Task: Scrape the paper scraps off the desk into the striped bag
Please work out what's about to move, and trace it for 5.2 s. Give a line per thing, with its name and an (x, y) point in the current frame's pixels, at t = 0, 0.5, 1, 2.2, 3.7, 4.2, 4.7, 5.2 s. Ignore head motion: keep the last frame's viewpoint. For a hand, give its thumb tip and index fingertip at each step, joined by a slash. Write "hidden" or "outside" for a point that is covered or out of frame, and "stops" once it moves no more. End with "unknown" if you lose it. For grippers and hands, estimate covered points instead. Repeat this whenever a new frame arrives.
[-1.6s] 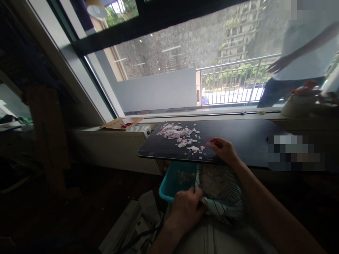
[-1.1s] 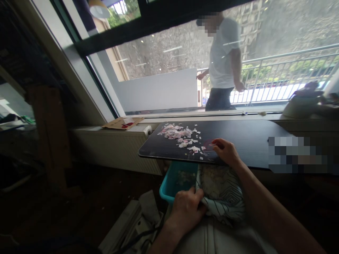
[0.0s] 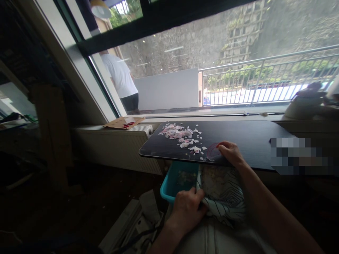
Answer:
pink transparent protractor: (213, 151) (209, 149) (202, 151) (209, 146) (212, 150) (212, 154) (211, 146) (207, 147)
right hand: (219, 147)/(216, 149) (213, 150)/(210, 149) (206, 153)/(204, 152) (213, 147)/(211, 145) (217, 147)/(215, 147) (218, 149)/(215, 150) (215, 147)/(213, 145) (213, 146)/(211, 145)

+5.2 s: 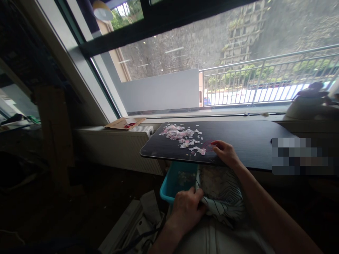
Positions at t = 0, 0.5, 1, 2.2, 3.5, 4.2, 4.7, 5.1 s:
pink transparent protractor: (208, 147) (210, 147) (214, 146) (213, 144) (201, 149) (196, 154) (213, 146) (217, 145)
right hand: (214, 147)/(212, 145) (215, 146)/(214, 144) (218, 145)/(216, 144) (216, 145)/(214, 143) (204, 151)/(201, 149) (200, 155)/(198, 154) (216, 147)/(214, 146) (220, 147)/(219, 146)

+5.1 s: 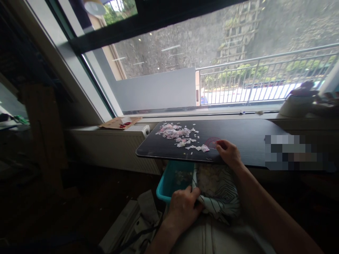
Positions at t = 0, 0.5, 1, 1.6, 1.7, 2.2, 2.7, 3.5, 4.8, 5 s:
pink transparent protractor: (213, 143) (207, 144) (211, 148) (213, 146) (213, 146) (214, 147) (212, 143) (212, 151) (209, 148) (207, 150)
right hand: (216, 145)/(215, 144) (212, 146)/(211, 144) (215, 147)/(213, 147) (218, 146)/(216, 146) (218, 146)/(216, 146) (219, 145)/(217, 146) (216, 145)/(215, 144) (217, 148)/(216, 150) (213, 148)/(211, 148) (213, 149)/(210, 150)

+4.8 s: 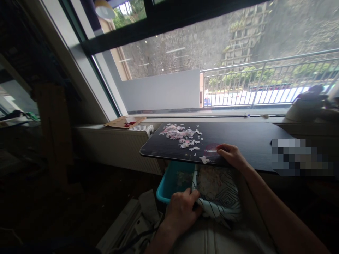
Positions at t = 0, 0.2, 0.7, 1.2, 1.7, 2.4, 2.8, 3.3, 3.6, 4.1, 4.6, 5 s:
pink transparent protractor: (212, 150) (211, 151) (214, 155) (203, 150) (205, 147) (202, 147) (208, 148) (213, 152) (211, 153) (210, 153) (208, 156) (204, 149)
right hand: (217, 150)/(214, 151) (217, 151)/(213, 152) (220, 151)/(217, 154) (208, 151)/(206, 151) (210, 146)/(208, 147) (208, 148)/(206, 148) (213, 147)/(213, 150) (217, 149)/(216, 151) (216, 150)/(215, 153) (214, 151)/(213, 154) (214, 153)/(212, 156) (209, 149)/(207, 148)

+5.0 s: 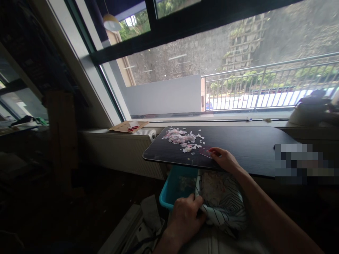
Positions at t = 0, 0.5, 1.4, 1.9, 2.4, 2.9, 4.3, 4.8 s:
pink transparent protractor: (206, 153) (193, 159) (196, 159) (194, 141) (214, 151) (215, 153) stops
left hand: (202, 214)/(200, 208) (203, 215)/(200, 208) (205, 219)/(201, 208) (204, 220)/(201, 208) (204, 218)/(201, 208) (201, 214)/(201, 208) stops
right hand: (211, 154)/(209, 152) (199, 159)/(197, 159) (202, 159)/(200, 158) (195, 144)/(191, 143) (218, 149)/(215, 148) (222, 153)/(218, 150) (223, 152)/(221, 149) (221, 154)/(220, 152)

